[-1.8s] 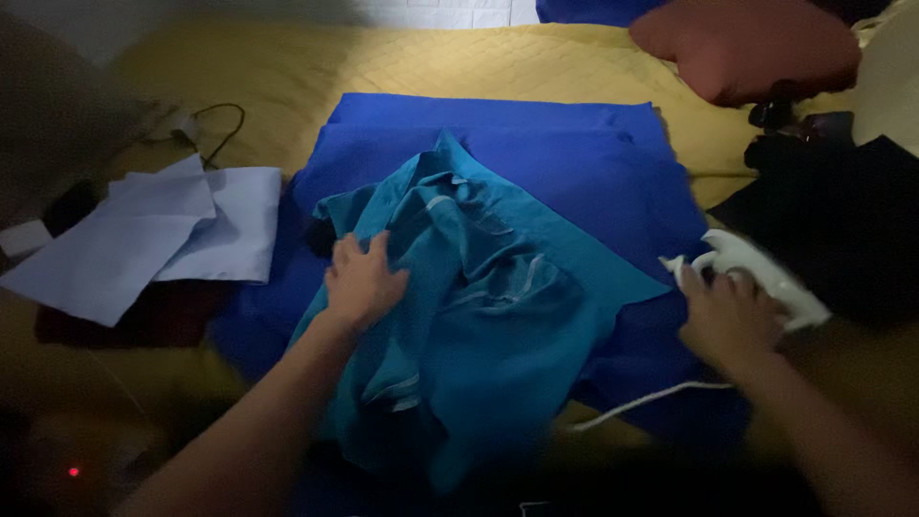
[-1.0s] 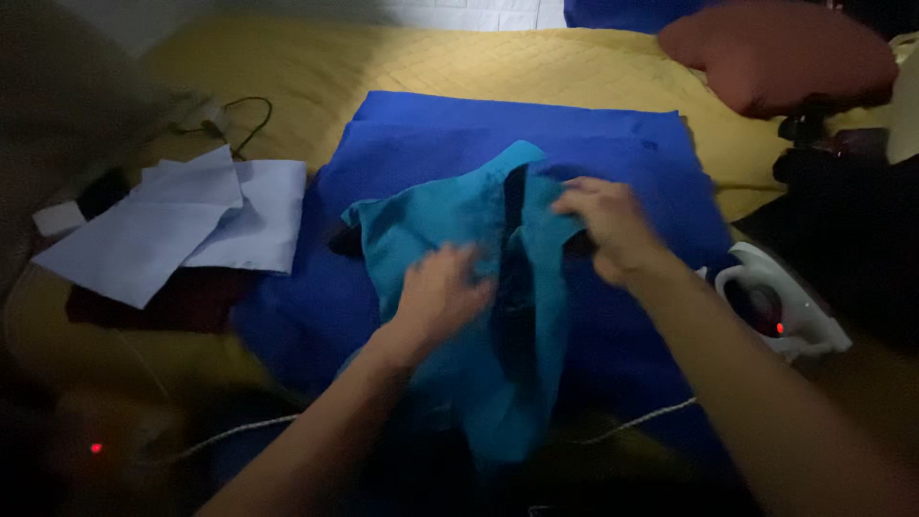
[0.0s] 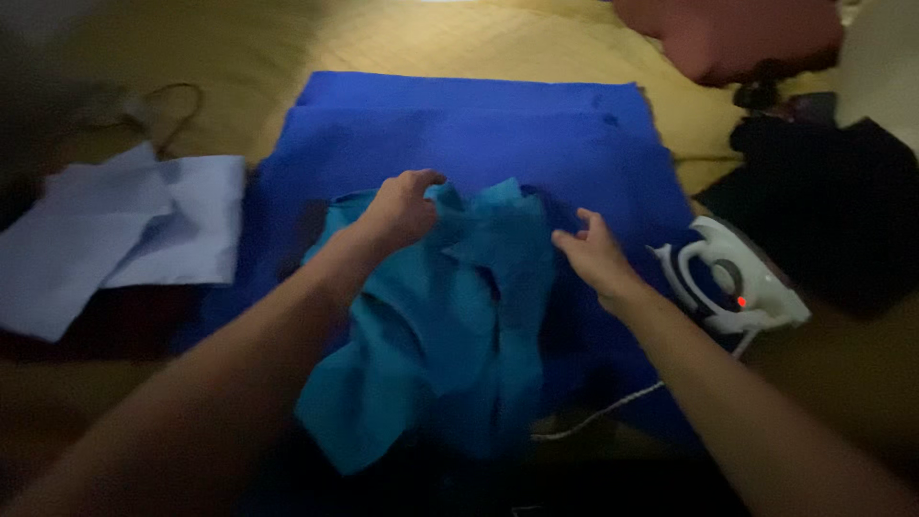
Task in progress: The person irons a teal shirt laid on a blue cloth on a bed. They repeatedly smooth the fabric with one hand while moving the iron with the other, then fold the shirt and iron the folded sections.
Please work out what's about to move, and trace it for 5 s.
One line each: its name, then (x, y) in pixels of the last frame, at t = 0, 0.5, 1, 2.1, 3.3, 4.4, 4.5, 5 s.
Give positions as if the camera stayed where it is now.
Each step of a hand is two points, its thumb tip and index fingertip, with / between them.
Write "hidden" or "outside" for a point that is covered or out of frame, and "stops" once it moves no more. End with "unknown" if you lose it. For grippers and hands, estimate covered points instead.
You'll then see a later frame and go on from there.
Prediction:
teal shirt: (438, 316) (428, 287) (410, 324) (461, 339) (473, 344) (494, 315) (507, 299) (546, 219)
left hand: (421, 205)/(436, 179) (342, 119)/(343, 103) (299, 165)/(322, 151) (465, 251)/(448, 252) (422, 283)/(412, 244) (522, 323)/(475, 272) (541, 341)/(476, 269) outside
right hand: (547, 233)/(580, 209) (647, 142)/(634, 131) (481, 328)/(468, 317) (489, 246)/(477, 221) (544, 205)/(506, 168) (547, 148)/(552, 128) (560, 111)/(567, 87) (692, 39)/outside

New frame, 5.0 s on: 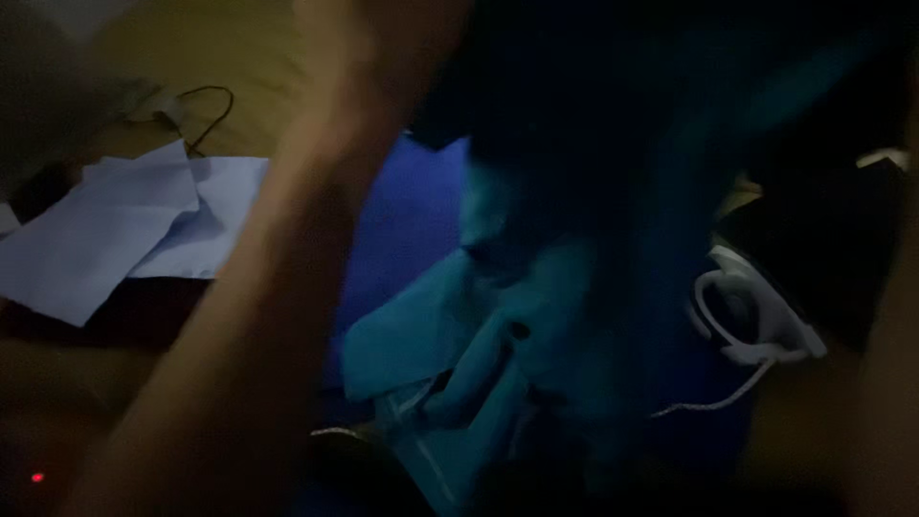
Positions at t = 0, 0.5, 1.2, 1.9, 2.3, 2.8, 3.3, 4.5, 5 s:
teal shirt: (574, 230) (453, 312) (467, 279) (459, 275) (471, 270) (481, 272) (496, 284) (469, 267) (469, 272)
left hand: outside (270, 264)/(263, 252) (398, 267)/(397, 229) (382, 266)/(393, 256) (386, 280)/(418, 238) (360, 253)/(369, 250) (337, 289)/(355, 260) (408, 213)/(416, 194) (436, 219)/(442, 223)
right hand: (727, 71)/(750, 30) (543, 272)/(561, 247) (558, 185)/(547, 161) (626, 267)/(609, 231) (615, 259)/(620, 238) (654, 300)/(663, 300) (639, 346)/(608, 339) (604, 198)/(600, 187) (585, 168)/(586, 156)

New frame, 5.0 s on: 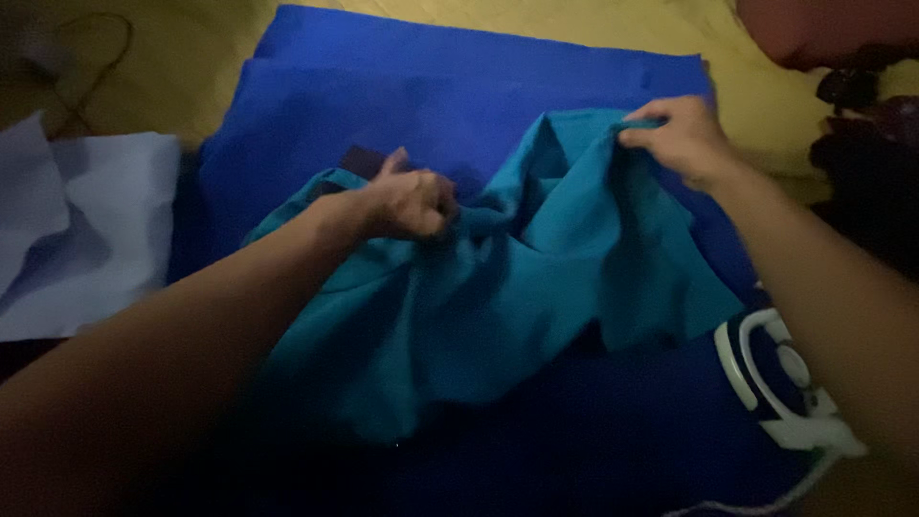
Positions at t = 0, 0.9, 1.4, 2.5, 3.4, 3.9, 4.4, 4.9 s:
teal shirt: (481, 280) (510, 321) (519, 88) (468, 233) (476, 32) (470, 293) (461, 301) (457, 305)
left hand: (438, 223)/(445, 224) (476, 244)/(475, 240) (303, 34)/(295, 22) (355, 255)/(362, 212) outside (363, 428)/(375, 396) (276, 264)/(246, 257) (237, 280)/(220, 252)
right hand: (624, 141)/(624, 123) (894, 412)/(880, 378) (883, 84)/(903, 67) (698, 260)/(689, 233) (816, 44)/(820, 5) (719, 358)/(701, 320) (665, 283)/(646, 250) (690, 212)/(693, 177)

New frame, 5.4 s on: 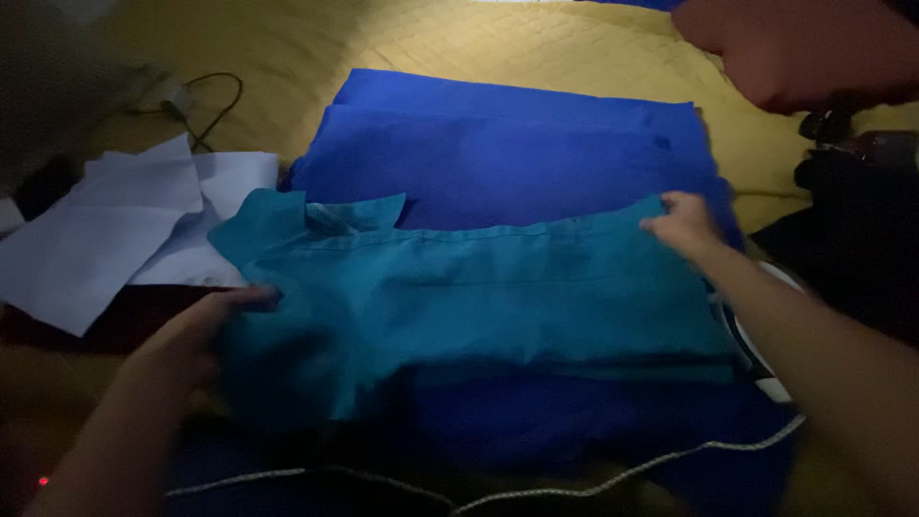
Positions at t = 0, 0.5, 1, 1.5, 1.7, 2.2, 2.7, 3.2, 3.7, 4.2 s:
teal shirt: (459, 294) (467, 297) (477, 274) (464, 266) (475, 273) (486, 134) (400, 242) (448, 301) (469, 251) (472, 254)
left hand: (268, 291)/(258, 304) (282, 259)/(252, 212) (298, 256)/(270, 185) (271, 220)/(259, 202) (302, 236)/(278, 249) (286, 108)/(268, 68) (284, 262)/(263, 251) (251, 255)/(212, 269) (315, 202)/(253, 147) (307, 184)/(267, 138)
right hand: (641, 221)/(661, 196) (665, 244)/(671, 194) (628, 372)/(591, 300) (690, 336)/(641, 299) (682, 378)/(638, 319) (783, 238)/(749, 180) (710, 342)/(664, 307) (649, 239)/(668, 201) (680, 208)/(721, 152) (547, 294)/(552, 262)

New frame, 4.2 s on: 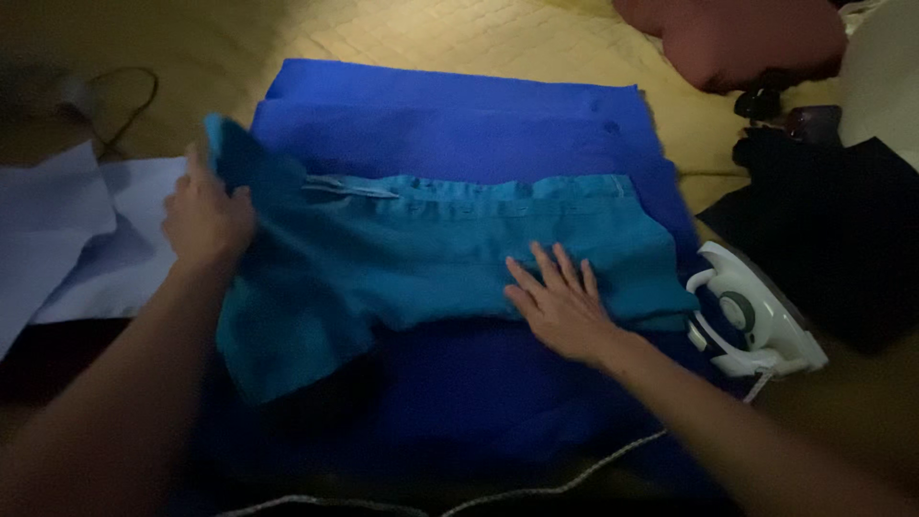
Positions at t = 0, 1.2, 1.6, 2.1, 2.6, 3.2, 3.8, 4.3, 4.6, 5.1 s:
teal shirt: (431, 258) (419, 260) (422, 263) (433, 275) (430, 271) (413, 243) (428, 239) (429, 241) (428, 240) (427, 61)
left hand: (242, 193)/(191, 144) (229, 281)/(178, 271) (339, 224)/(348, 183) (293, 262)/(301, 207) (264, 217)/(261, 184) (454, 354)/(462, 251) (373, 271)/(398, 241) (401, 319)/(382, 295) (400, 339)/(368, 311) (288, 104)/(299, 61)
right hand: (511, 295)/(514, 261) (608, 321)/(605, 320) (598, 218)/(592, 190) (632, 206)/(629, 198) (650, 195)/(644, 197) (579, 296)/(547, 250) (627, 283)/(606, 263) (616, 335)/(584, 286) (617, 302)/(602, 282) (676, 103)/(655, 84)

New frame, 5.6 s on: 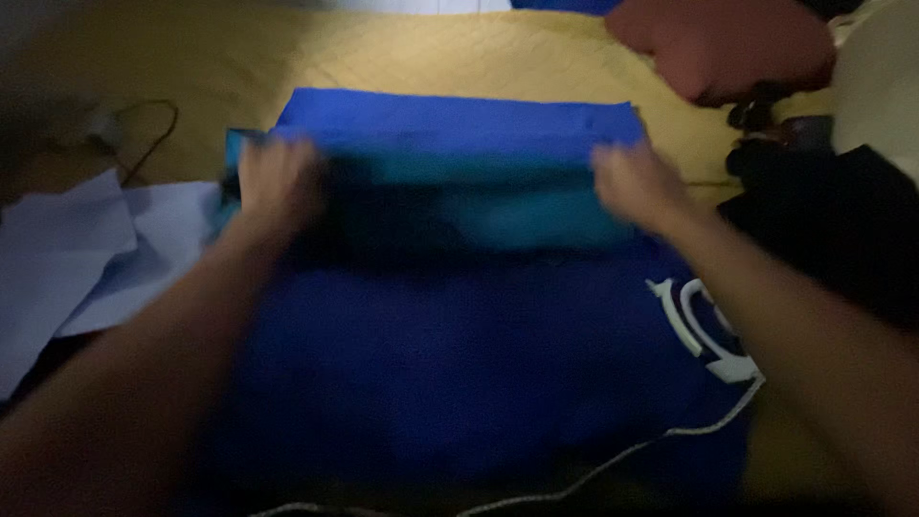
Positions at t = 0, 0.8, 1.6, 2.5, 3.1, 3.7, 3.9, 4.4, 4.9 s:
teal shirt: (431, 201) (429, 283) (420, 289) (425, 292) (424, 290) (410, 285) (402, 287) (407, 292) (404, 277)
white corded iron: (711, 330) (711, 330) (711, 330) (739, 330) (619, 356) (587, 356) (537, 354) (595, 349) (463, 338)
left hand: (309, 175)/(305, 171) (328, 350)/(335, 342) (355, 389)/(364, 350) (337, 373)/(369, 337) (338, 354)/(352, 312) (332, 365)/(348, 317) (332, 371)/(334, 314) (328, 376)/(324, 318) (338, 373)/(330, 310)
right hand: (605, 170)/(611, 178) (625, 370)/(597, 345) (574, 222)/(571, 186) (681, 348)/(683, 313) (627, 313)/(642, 326) (587, 336)/(594, 332) (539, 333)/(551, 332) (584, 336)/(595, 338) (434, 325)/(457, 314)

